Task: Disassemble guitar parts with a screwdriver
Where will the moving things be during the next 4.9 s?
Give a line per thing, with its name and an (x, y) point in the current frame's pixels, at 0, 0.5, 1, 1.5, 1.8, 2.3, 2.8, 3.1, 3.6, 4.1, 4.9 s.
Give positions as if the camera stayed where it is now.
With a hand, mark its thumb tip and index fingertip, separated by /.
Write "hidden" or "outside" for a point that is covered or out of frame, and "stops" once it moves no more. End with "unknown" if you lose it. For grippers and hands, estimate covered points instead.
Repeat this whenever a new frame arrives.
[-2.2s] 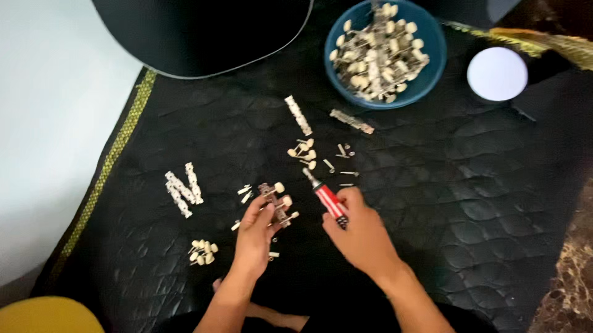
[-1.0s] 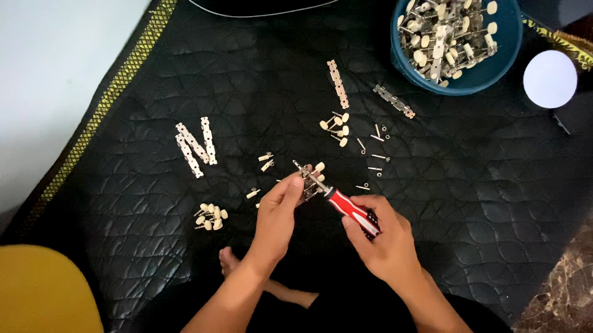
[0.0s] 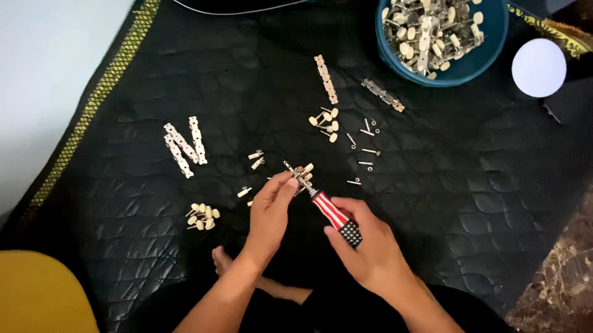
American flag screwdriver: (330, 210) (340, 212) (346, 213) (357, 213) (358, 212) (360, 214) (360, 211) (353, 210) (353, 216) (357, 212) (362, 210)
metal guitar tuner plate: (300, 179) (308, 180) (312, 190) (329, 211) (326, 209) (326, 206) (323, 199) (322, 199) (326, 207) (325, 204) (330, 209)
cream-knob tuning peg: (308, 168) (316, 171) (320, 178) (337, 198) (334, 196) (333, 193) (329, 185) (326, 182) (332, 191) (332, 189) (337, 195)
thin metal string post: (288, 166) (296, 170) (301, 175) (322, 195) (318, 193) (316, 194) (310, 186) (308, 184) (315, 191) (313, 189) (319, 193)
left hand: (293, 182)/(299, 173) (302, 185)/(309, 173) (306, 188)/(315, 184) (324, 204)/(332, 206) (321, 204)/(331, 204) (324, 206)/(326, 198) (310, 193)/(325, 190) (311, 195)/(324, 189) (319, 202)/(329, 200) (319, 201)/(327, 198) (324, 204)/(332, 203)
right hand: (330, 230)/(334, 203) (351, 217)/(333, 204) (348, 230)/(343, 203) (363, 224)/(361, 206) (365, 227)/(368, 209) (369, 231)/(367, 209) (368, 228)/(367, 205) (363, 231)/(362, 209) (352, 236)/(358, 207) (375, 216)/(371, 198) (372, 227)/(374, 199)

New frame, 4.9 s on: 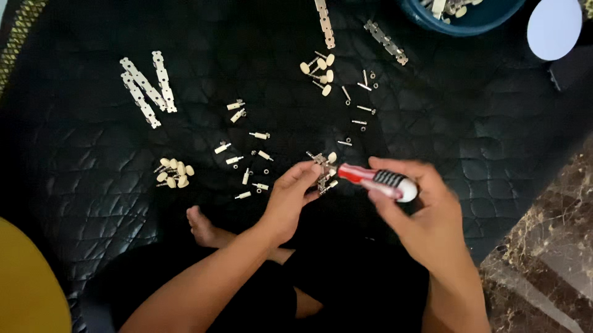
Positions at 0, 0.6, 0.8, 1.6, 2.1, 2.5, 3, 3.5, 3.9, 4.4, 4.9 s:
American flag screwdriver: (363, 177) (364, 181) (358, 185) (355, 181) (355, 185) (357, 181) (387, 244) (407, 295) (383, 214) (370, 192) (361, 190)
metal guitar tuner plate: (322, 173) (325, 176) (326, 178) (321, 175) (323, 175) (324, 175) (332, 197) (343, 205) (331, 179) (329, 171) (326, 180)
cream-knob tuning peg: (332, 158) (333, 162) (333, 163) (329, 159) (330, 159) (331, 158) (342, 180) (357, 191) (340, 167) (338, 161) (337, 171)
thin metal string post: (311, 155) (312, 159) (313, 160) (309, 156) (310, 156) (310, 154) (315, 172) (327, 170) (316, 164) (316, 161) (325, 163)
left hand: (316, 168)/(325, 166) (317, 169)/(328, 171) (317, 174)/(325, 172) (315, 168)/(323, 168) (316, 168)/(324, 168) (316, 168)/(325, 167) (322, 188)/(334, 187) (343, 203)/(343, 190) (323, 180)/(331, 173) (325, 171)/(331, 167) (323, 175)/(333, 176)
right hand: (373, 196)/(379, 166) (384, 187)/(380, 164) (372, 204)/(372, 171) (365, 204)/(373, 166) (374, 202)/(368, 178) (370, 204)/(377, 183) (381, 253)/(382, 229) (390, 285)/(393, 242) (379, 234)/(382, 199) (373, 221)/(375, 187) (366, 211)/(352, 191)

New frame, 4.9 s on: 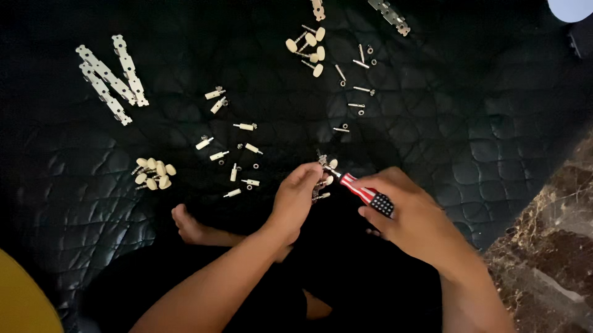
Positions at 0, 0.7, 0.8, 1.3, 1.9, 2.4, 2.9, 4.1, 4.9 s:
American flag screwdriver: (359, 189) (368, 184) (375, 183) (397, 164) (399, 174) (399, 174) (399, 174) hidden (395, 170)
metal guitar tuner plate: (320, 174) (322, 177) (322, 177) (329, 198) (329, 208) (329, 213) (331, 213) (322, 168) (325, 163)
cream-knob tuning peg: (332, 164) (333, 168) (332, 169) (344, 196) (342, 208) hidden hidden hidden (298, 72)
thin metal string post: (319, 154) (317, 161) (317, 161) (317, 161) (317, 161) (317, 161) (327, 157) (343, 147) (343, 147)
left hand: (317, 169)/(327, 169) (320, 173)/(326, 169) (319, 172)/(326, 170) (341, 202)/(338, 198) (337, 211)/(335, 206) (336, 216)/(333, 212) (335, 216)/(332, 211) (322, 167)/(326, 166) (321, 181)/(322, 159)
right hand: (365, 209)/(349, 187) (373, 198)/(359, 176) (379, 199)/(365, 172) (402, 169)/(401, 156) (362, 142)/(364, 140) (325, 169)/(326, 167) (339, 154)/(337, 157) (344, 149)/(350, 148) (397, 181)/(405, 166)

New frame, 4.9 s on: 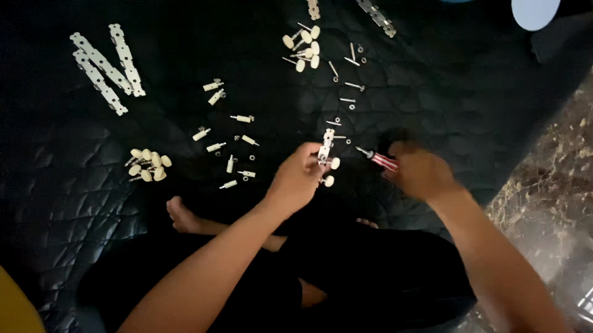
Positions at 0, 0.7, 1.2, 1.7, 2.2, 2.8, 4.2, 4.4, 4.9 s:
American flag screwdriver: (385, 162) (360, 182) (356, 180) (355, 179) (354, 181) (362, 164) (369, 172) stops
metal guitar tuner plate: (324, 153) (327, 143) (328, 143) (324, 142) (323, 141) (319, 138) (329, 148) (326, 147) (325, 145)
cream-knob tuning peg: (334, 164) (334, 154) (334, 153) (328, 147) (329, 145) (325, 144) (337, 156) (335, 153) (335, 150)
left hand: (321, 169)/(321, 150) (326, 158)/(325, 142) (325, 157)/(326, 143) (322, 158)/(322, 141) (321, 151)/(320, 136) (321, 150)/(314, 135) (328, 162)/(329, 151) (327, 160)/(326, 150) (326, 157)/(327, 144)
right hand: (387, 171)/(395, 157) (357, 198)/(356, 174) (356, 192)/(355, 170) (356, 193)/(349, 172) (374, 189)/(354, 165) (372, 183)/(387, 165) (377, 192)/(393, 164) (388, 190)/(396, 159) (378, 193)/(402, 159)

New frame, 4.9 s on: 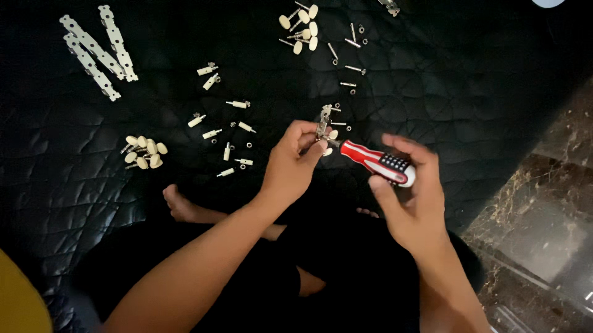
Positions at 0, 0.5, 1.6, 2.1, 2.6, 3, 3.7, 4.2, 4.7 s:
right hand: (375, 180)/(401, 143) (383, 169)/(398, 139) (374, 175)/(397, 149) (378, 176)/(386, 149) (388, 172)/(399, 146) (388, 173)/(412, 142) (380, 173)/(383, 149) (378, 174)/(394, 137) (381, 169)/(396, 136)

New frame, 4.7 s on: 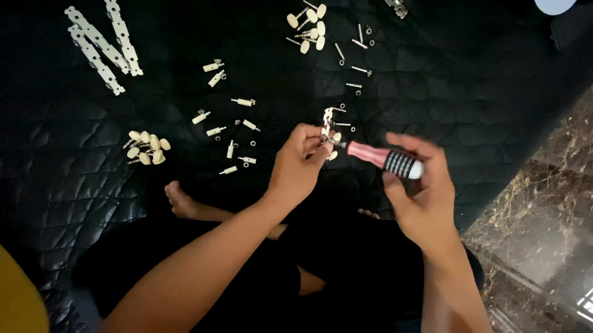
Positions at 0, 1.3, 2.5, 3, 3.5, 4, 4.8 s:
American flag screwdriver: (372, 155) (396, 136) (409, 126) stops
metal guitar tuner plate: (326, 132) (318, 140) (325, 143) (322, 140) (323, 144) (326, 122) (314, 112)
cream-knob tuning peg: (335, 138) (328, 146) hidden hidden hidden (332, 133) (310, 53)
left hand: (329, 146)/(326, 135) (321, 150)/(318, 140) (312, 156)/(329, 144) (314, 150)/(319, 127) (313, 152)/(319, 138) (316, 137)/(320, 117) (311, 126)/(312, 114)
right hand: (389, 171)/(405, 139) (407, 154)/(413, 132) (367, 128)/(364, 125) (369, 126)/(366, 120) (341, 126)/(341, 126) (328, 141)/(330, 135) (318, 70)/(328, 54)

